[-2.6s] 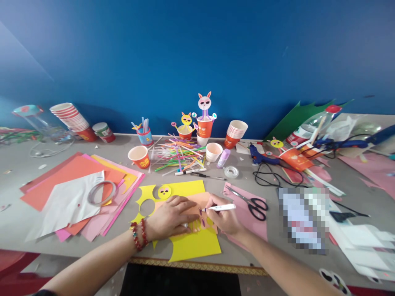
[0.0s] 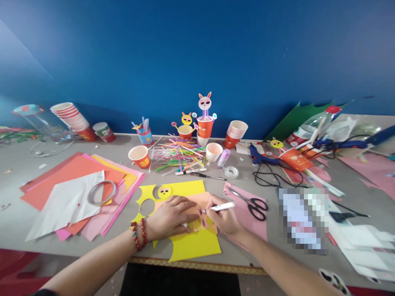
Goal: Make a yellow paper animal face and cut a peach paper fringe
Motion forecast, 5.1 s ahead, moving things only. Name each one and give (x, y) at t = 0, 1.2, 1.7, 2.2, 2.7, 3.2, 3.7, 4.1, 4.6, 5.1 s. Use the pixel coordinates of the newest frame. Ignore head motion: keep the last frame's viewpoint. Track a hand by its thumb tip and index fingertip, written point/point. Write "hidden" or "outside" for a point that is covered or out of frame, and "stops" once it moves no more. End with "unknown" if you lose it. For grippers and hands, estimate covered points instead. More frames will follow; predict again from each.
right hand: (208, 209)/(211, 214) (208, 209)/(210, 213) (208, 208)/(211, 213) (210, 208)/(213, 214) (210, 216)/(213, 220) stops

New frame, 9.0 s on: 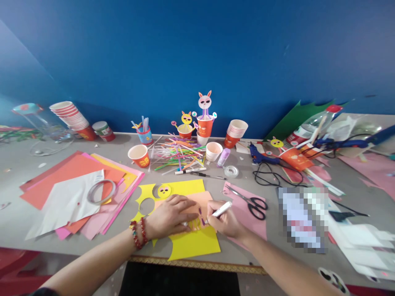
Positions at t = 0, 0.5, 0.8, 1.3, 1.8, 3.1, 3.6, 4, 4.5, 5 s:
white marker with purple tip: (219, 210) (219, 211) (221, 210) (236, 203) (248, 184) (246, 245) (231, 237) (233, 220) (250, 172) (252, 166)
left hand: (191, 230)/(198, 217) (191, 230)/(198, 217) (191, 230)/(198, 217) (191, 230)/(198, 217) (185, 214)/(190, 213) (209, 241)/(197, 233) (197, 209)/(190, 225) (197, 204)/(191, 209) (190, 228)/(188, 199) (190, 225)/(185, 200)
right hand: (209, 218)/(213, 222) (209, 217)/(214, 222) (209, 215)/(213, 219) (219, 194)/(218, 195) (231, 180)/(233, 184) (220, 215)/(211, 227) (218, 210)/(211, 235) (211, 206)/(212, 226) (258, 180)/(244, 169) (214, 207)/(203, 195)

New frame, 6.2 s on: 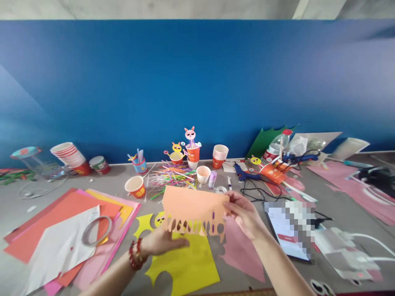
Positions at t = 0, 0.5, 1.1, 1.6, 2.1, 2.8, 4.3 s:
peach paper sheet with cutouts: (194, 209) (183, 203) (179, 198) (165, 194) (163, 202) (161, 199) hidden
black-handled scissors: (239, 220) (239, 220) (241, 219) (217, 237) (194, 236) (196, 231) (193, 231)
right hand: (223, 201)/(224, 197) (238, 209)/(236, 205) (251, 226)/(248, 222) (218, 249)/(214, 249) (193, 244)/(193, 248) (190, 241)/(196, 244) (191, 239)/(192, 247)

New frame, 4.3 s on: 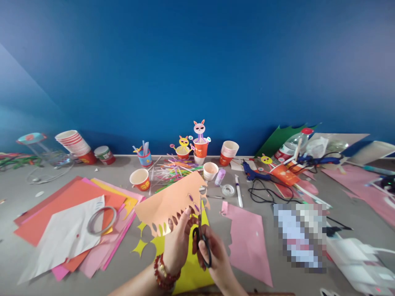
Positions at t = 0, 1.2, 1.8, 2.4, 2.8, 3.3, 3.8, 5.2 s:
black-handled scissors: (201, 231) (204, 234) (206, 237) (207, 239) (208, 241) (209, 241) (210, 241) (213, 241)
right hand: (198, 239)/(198, 246) (202, 242)/(203, 248) (206, 244)/(205, 252) (207, 248)/(207, 256) (209, 250)/(208, 260) (211, 251)/(210, 259) (212, 252)/(214, 259) (213, 252)/(222, 255)

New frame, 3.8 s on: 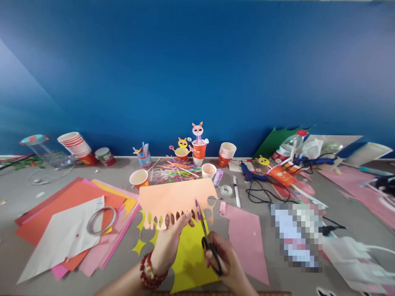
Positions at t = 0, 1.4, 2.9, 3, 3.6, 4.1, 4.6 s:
left hand: (188, 212)/(189, 223) (187, 212)/(186, 216) (191, 216)/(193, 218) (193, 219)/(195, 219) stops
right hand: (209, 249)/(211, 257) (210, 248)/(219, 253) (209, 247)/(222, 247) (207, 246)/(221, 246) (210, 259)/(215, 255) (209, 257)/(213, 255) (208, 256)/(214, 255)

